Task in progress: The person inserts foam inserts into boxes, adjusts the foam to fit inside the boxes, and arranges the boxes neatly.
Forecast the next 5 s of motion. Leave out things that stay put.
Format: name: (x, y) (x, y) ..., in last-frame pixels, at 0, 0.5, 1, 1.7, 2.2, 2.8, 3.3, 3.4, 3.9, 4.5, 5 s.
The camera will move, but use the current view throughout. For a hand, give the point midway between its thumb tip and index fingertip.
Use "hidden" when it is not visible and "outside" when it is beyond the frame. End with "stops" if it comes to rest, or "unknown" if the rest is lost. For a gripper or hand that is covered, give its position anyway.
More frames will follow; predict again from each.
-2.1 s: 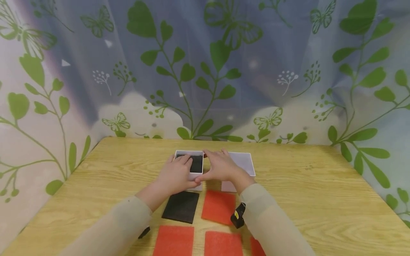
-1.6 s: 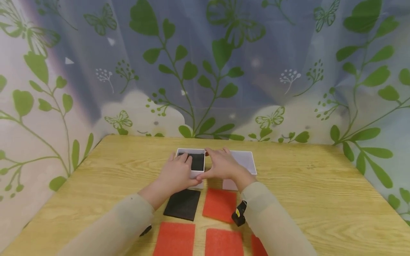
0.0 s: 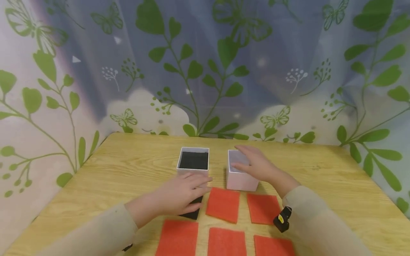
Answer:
black foam square: (192, 210) (192, 210) (187, 206) (193, 179) (200, 161) (200, 161) (201, 160) (201, 159) (196, 159) stops
left hand: (207, 193) (194, 202) (193, 200) (194, 179) (200, 158) (204, 157) (205, 155) (206, 156) (211, 162) (212, 164) (211, 165)
right hand: (232, 154) (206, 159) unknown

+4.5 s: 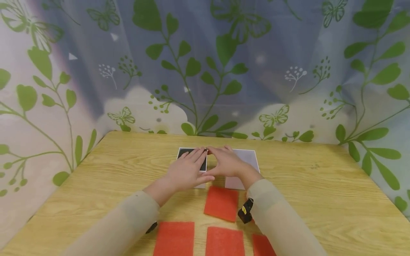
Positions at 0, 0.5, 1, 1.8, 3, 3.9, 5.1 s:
black foam square: (192, 159) (192, 158) (194, 160) (193, 159) (194, 159) (184, 156) (184, 156)
left hand: (210, 163) (209, 164) (198, 167) (191, 171) (195, 171) (212, 163) (229, 158)

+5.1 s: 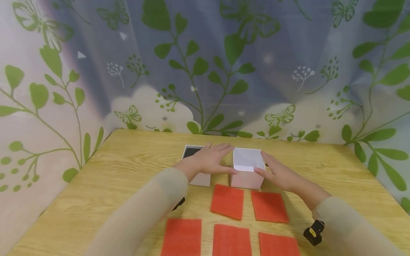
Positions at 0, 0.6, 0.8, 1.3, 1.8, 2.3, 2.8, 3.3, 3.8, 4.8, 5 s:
red foam square: (182, 238) (182, 238) (182, 238) (182, 238) (182, 238) (182, 238) (182, 238) (182, 238) (176, 234) (180, 234) (195, 235)
right hand: (255, 157) (254, 160) (253, 163) (241, 181) (227, 199) (207, 222) (189, 236) (183, 237) (177, 236) (183, 235) (194, 229)

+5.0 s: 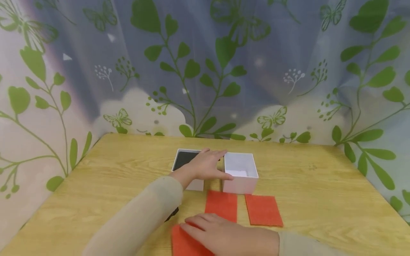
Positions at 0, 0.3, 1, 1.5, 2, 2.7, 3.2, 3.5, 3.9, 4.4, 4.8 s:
red foam square: (188, 243) (210, 232) (241, 190) (244, 168) (240, 164) stops
right hand: (187, 237) (207, 227) (239, 186) (242, 166) (238, 161) (233, 162) stops

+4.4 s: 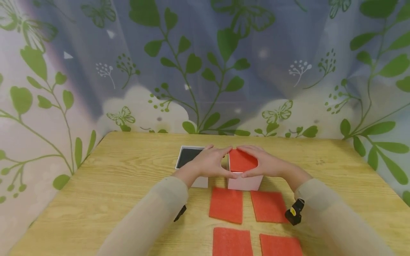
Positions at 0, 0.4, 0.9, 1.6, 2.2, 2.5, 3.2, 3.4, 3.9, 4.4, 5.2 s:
right hand: (238, 158) (238, 158) (237, 158) (236, 154) (234, 155) (234, 155) (251, 158) (250, 158) (252, 159) (252, 161) (233, 160)

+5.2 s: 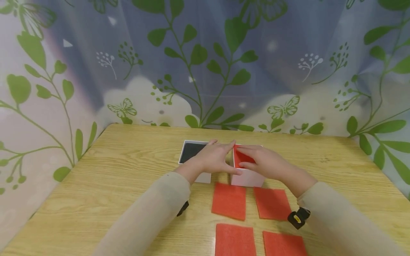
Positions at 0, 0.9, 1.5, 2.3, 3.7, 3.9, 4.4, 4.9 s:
right hand: (237, 156) (235, 157) (238, 157) (255, 161) (236, 157) (235, 157) (236, 159) (242, 162)

